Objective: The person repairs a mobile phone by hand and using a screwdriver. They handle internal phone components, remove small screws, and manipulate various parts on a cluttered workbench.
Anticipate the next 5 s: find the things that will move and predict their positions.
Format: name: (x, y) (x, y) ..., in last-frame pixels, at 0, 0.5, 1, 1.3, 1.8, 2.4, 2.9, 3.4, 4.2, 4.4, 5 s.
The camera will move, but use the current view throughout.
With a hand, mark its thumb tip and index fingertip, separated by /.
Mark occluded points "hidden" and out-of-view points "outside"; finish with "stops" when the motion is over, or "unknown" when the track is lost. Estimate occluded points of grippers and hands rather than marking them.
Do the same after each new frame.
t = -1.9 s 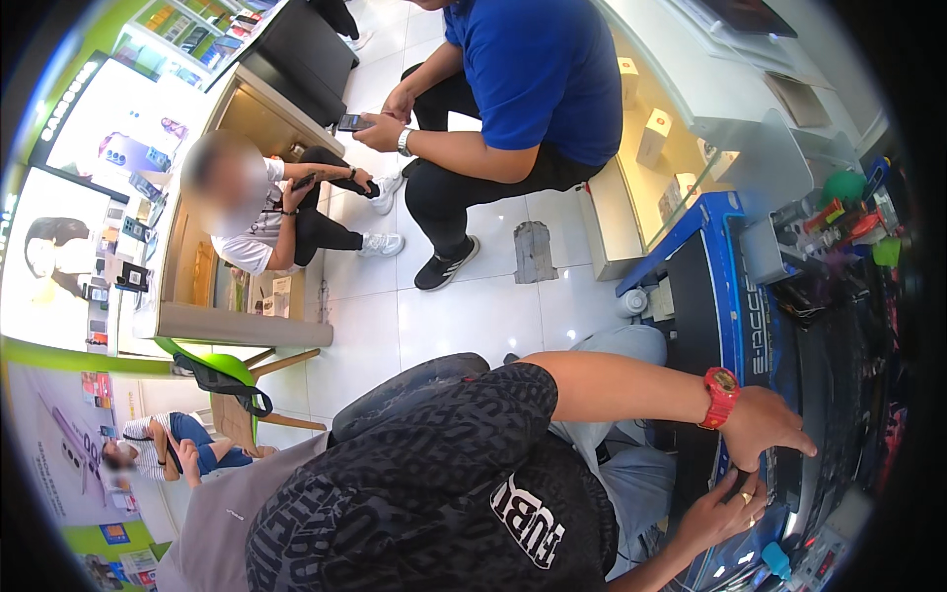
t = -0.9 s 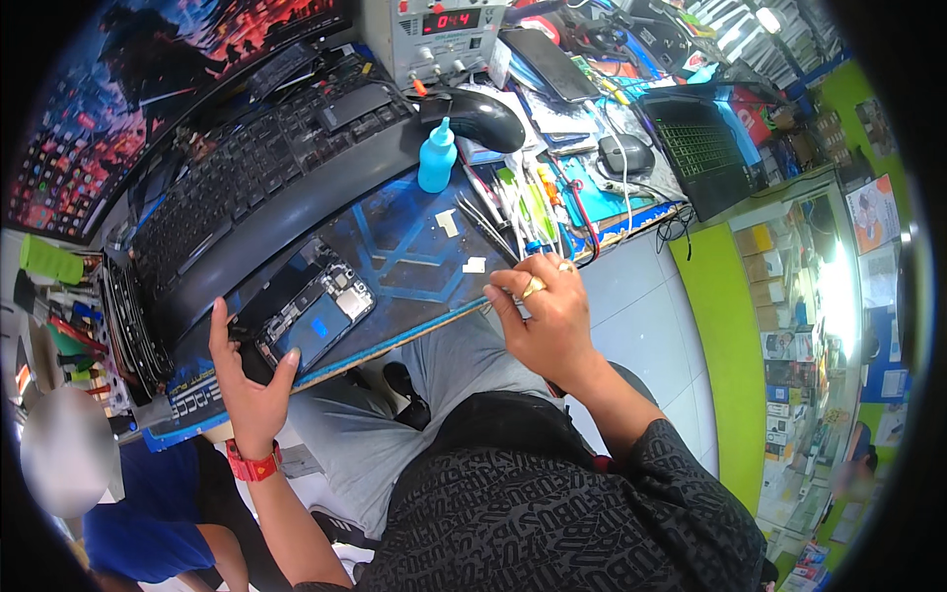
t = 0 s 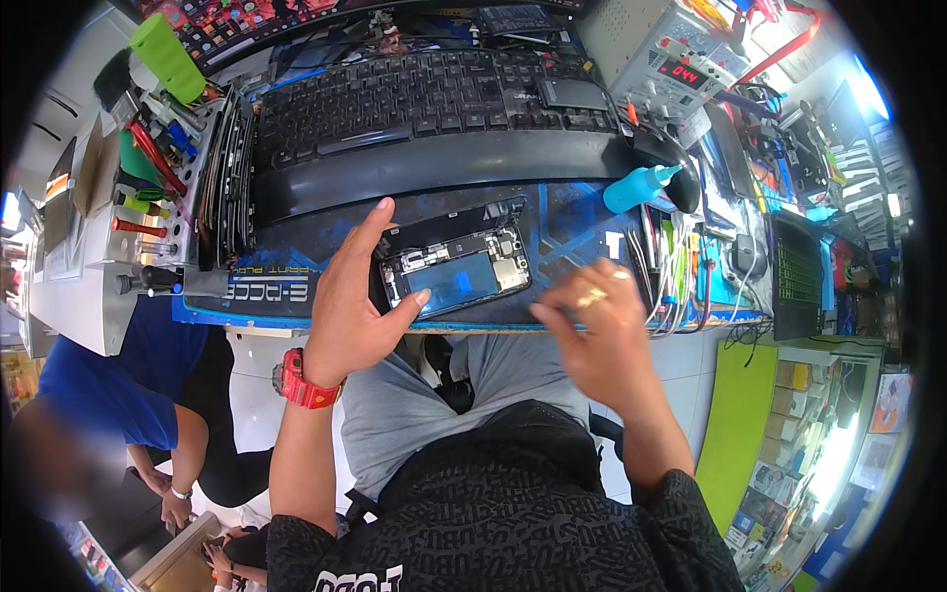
opened smartphone: (456, 262) (450, 259) (447, 258) (445, 259) (438, 250) (435, 251) (434, 252) (435, 251) (419, 236) (440, 246) (443, 250)
oblong metal shield plate: (513, 271) (445, 258) (439, 253) (438, 252) (435, 256) (434, 256) (434, 255) (434, 254) (429, 252) stops
left hand: (416, 295)/(383, 198) (421, 301)/(394, 198) (421, 296)/(396, 197) (420, 295)/(396, 196) (412, 276)/(402, 190) (414, 279)/(403, 192) (413, 280)/(404, 193) (414, 280)/(407, 194) (411, 261)/(385, 194) (410, 255)/(379, 192) (410, 255)/(375, 191)
right hand: (543, 312)/(554, 309) (465, 295)/(458, 269) (456, 295)/(448, 258) (455, 294)/(447, 259) (475, 279)/(473, 262) (467, 278)/(471, 263) (466, 276)/(468, 261) (466, 278)/(468, 262) (444, 281)/(449, 272) (498, 290)/(502, 279) (649, 321)/(655, 310)

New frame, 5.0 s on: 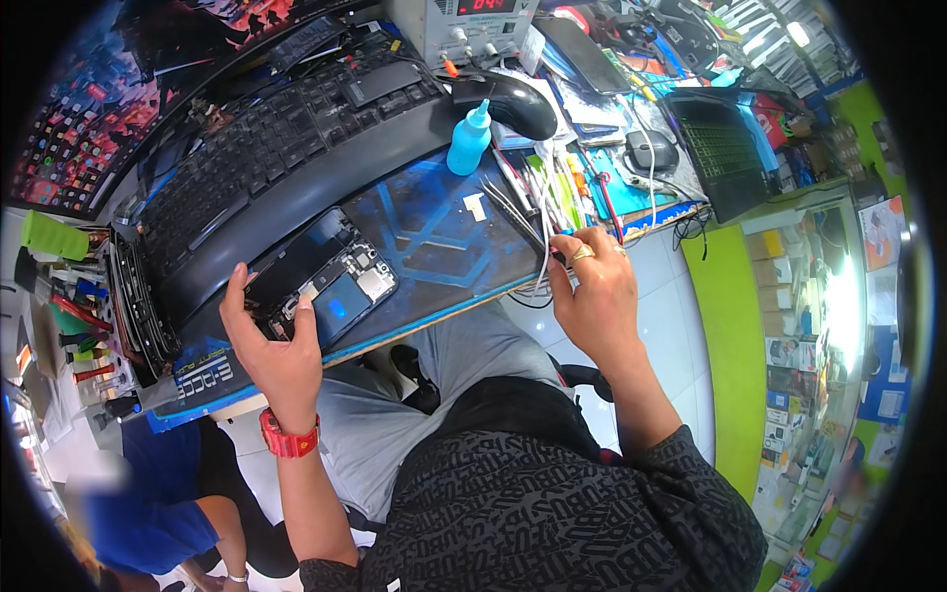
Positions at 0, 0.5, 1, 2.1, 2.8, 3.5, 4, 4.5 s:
silver precision screwdriver with red cap: hidden (571, 249) (622, 210) (568, 214) (552, 205) (470, 223) (355, 252) (352, 251)
right hand: (557, 264)/(559, 251) (563, 261)/(568, 242) (660, 240)/(651, 209) (549, 218)/(584, 173) (535, 211)/(565, 165) (451, 232)/(503, 148) (341, 262)/(350, 193) (339, 263)/(343, 195)

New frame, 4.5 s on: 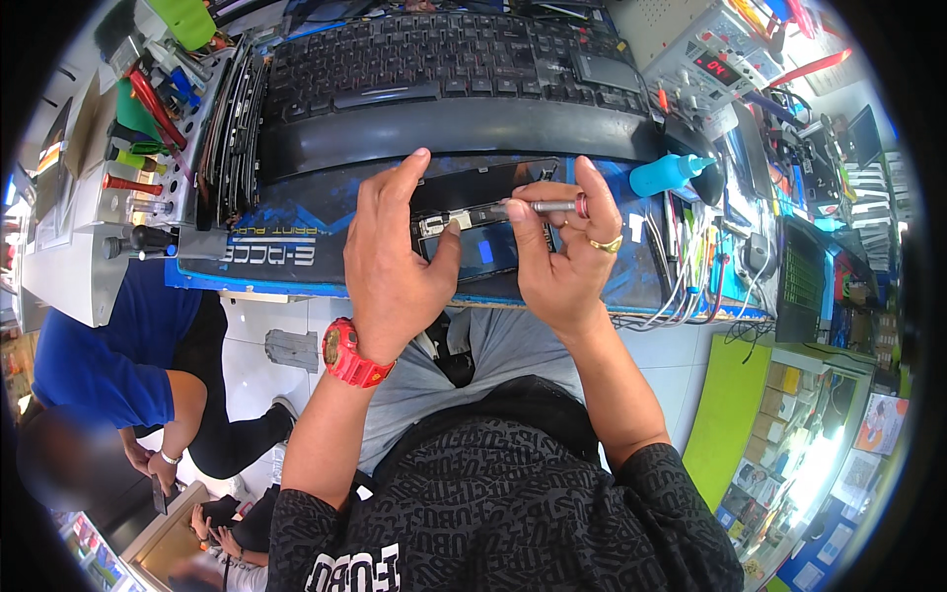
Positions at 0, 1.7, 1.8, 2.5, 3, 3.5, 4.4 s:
silver precision screwdriver with red cap: (542, 206) (490, 190) (493, 188) (491, 179) (489, 178) (490, 177) (671, 234)
right hand: (509, 207)/(574, 153) (482, 194)/(474, 120) (481, 194)/(474, 118) (480, 185)/(468, 113) (476, 189)/(465, 114) (484, 191)/(471, 111) (642, 233)/(744, 181)

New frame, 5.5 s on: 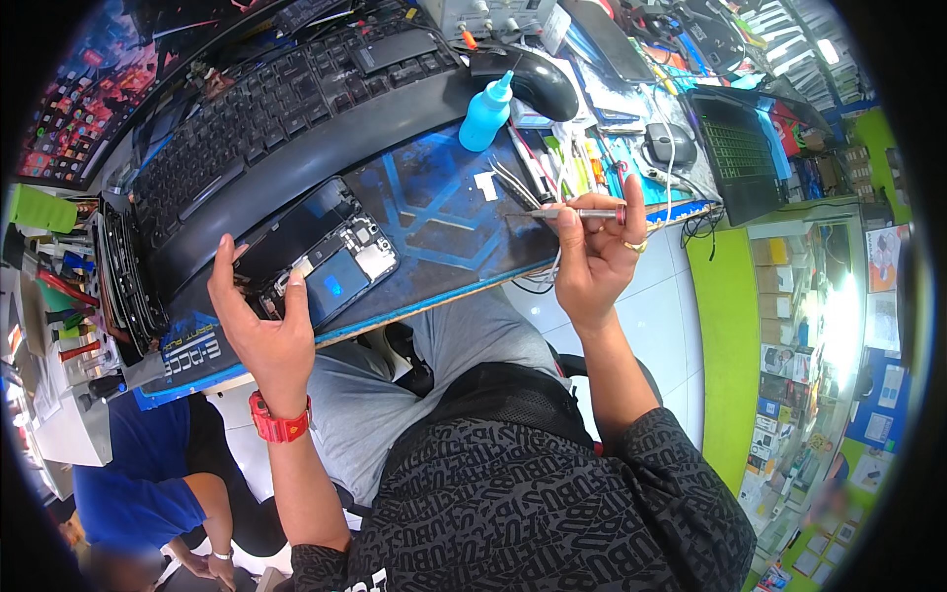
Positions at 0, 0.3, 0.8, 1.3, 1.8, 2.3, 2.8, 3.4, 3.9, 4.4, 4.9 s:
opened smartphone: (320, 260) (319, 258) (305, 255) (259, 225) (261, 225) (315, 256) (315, 261) (318, 264) (318, 263) (316, 267) (308, 279)
silver precision screwdriver with red cap: (574, 213) (575, 214) (457, 222) (393, 209) (398, 212) (386, 216) (378, 221) (378, 221) (384, 216) (335, 248) (289, 250)
left hand: (289, 278)/(228, 233) (288, 276)/(225, 232) (271, 269)/(211, 231) (260, 264)/(203, 216) (271, 266)/(204, 215) (307, 283)/(227, 225) (304, 288)/(226, 227) (311, 285)/(232, 224) (311, 285)/(233, 225) (300, 290)/(232, 226) (303, 285)/(236, 226)
right hand: (561, 218)/(631, 174) (568, 220)/(639, 173) (436, 232)/(500, 154) (375, 225)/(426, 148) (378, 227)/(425, 151) (370, 219)/(410, 151) (361, 232)/(393, 160) (361, 230)/(389, 162) (364, 225)/(394, 160) (326, 253)/(313, 184) (297, 257)/(238, 204)

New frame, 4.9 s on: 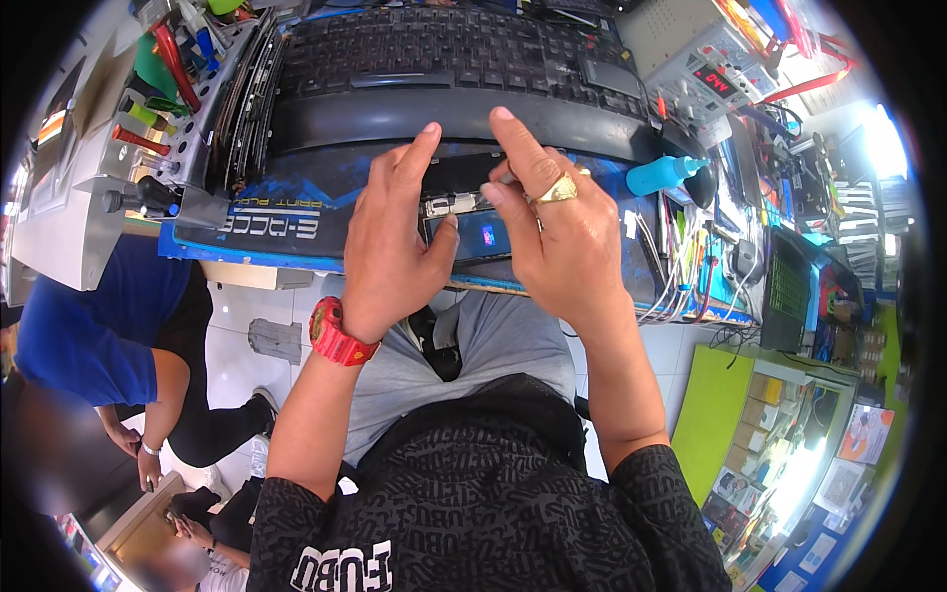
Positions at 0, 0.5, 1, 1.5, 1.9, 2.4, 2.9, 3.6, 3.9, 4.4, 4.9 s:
opened smartphone: (466, 215) (464, 212) (464, 212) (484, 207) (471, 202) (469, 203) (472, 202) (478, 207) (472, 210) (458, 207) (444, 204)
silver precision screwdriver with red cap: (500, 179) (496, 176) (496, 175) (653, 248) (663, 287) (672, 275) (672, 274) (542, 208) (526, 200) (520, 198) (471, 189)
left hand: (443, 218)/(436, 125) (441, 219)/(434, 125) (440, 219)/(433, 126) (433, 218)/(420, 125) (426, 219)/(406, 121) (421, 216)/(401, 122) (425, 219)/(405, 122) (437, 223)/(429, 122) (438, 222)/(433, 123) unknown
right hand: (490, 189)/(491, 109) (488, 186)/(481, 105) (487, 187)/(479, 108) (633, 246)/(716, 201) (639, 281)/(711, 267) (653, 270)/(724, 266) (654, 267)/(723, 261) (502, 203)/(589, 149) (481, 197)/(561, 138) (478, 196)/(553, 135) (455, 197)/(464, 119)

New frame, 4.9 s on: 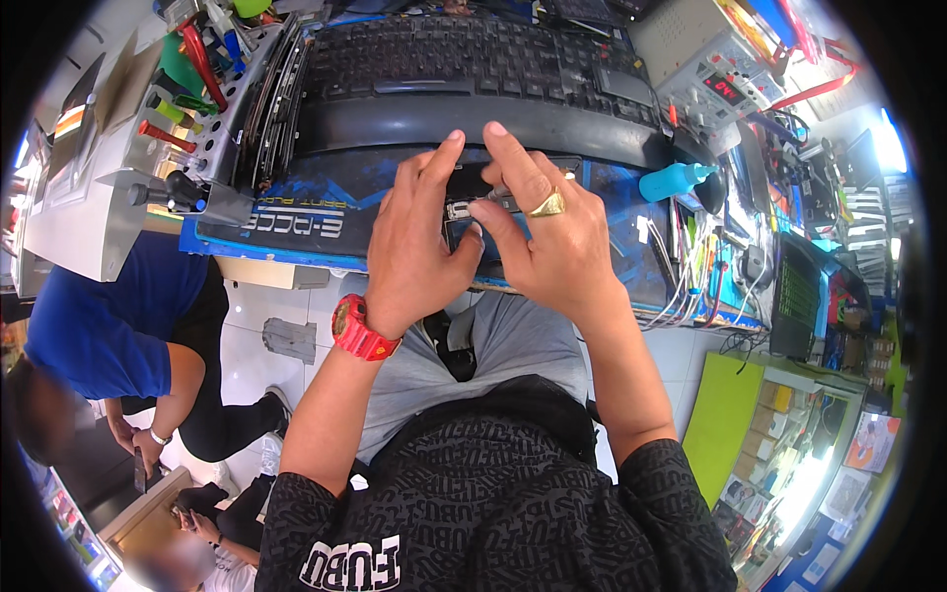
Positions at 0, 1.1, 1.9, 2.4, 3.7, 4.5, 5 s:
opened smartphone: (468, 207) (474, 209) (495, 206) (496, 207) (505, 212) stops
silver precision screwdriver with red cap: (496, 192) (497, 189) (683, 236) (655, 254) (573, 246) (544, 252) (538, 243)
T-shaped metal bracket: (642, 228) (642, 228) (642, 228) (642, 228) (548, 236) (550, 209) (548, 203)
left hand: (467, 226)/(459, 132) (467, 225)/(457, 130) (449, 220)/(434, 128) (448, 220)/(436, 128) (464, 226)/(454, 130) (468, 227)/(461, 134) (464, 231)/(459, 136)
right hand: (479, 200)/(490, 126) (497, 198)/(495, 120) (679, 260)/(686, 243) (652, 260)/(658, 247) (570, 246)/(569, 246) (559, 241)/(552, 224) (558, 234)/(545, 213)

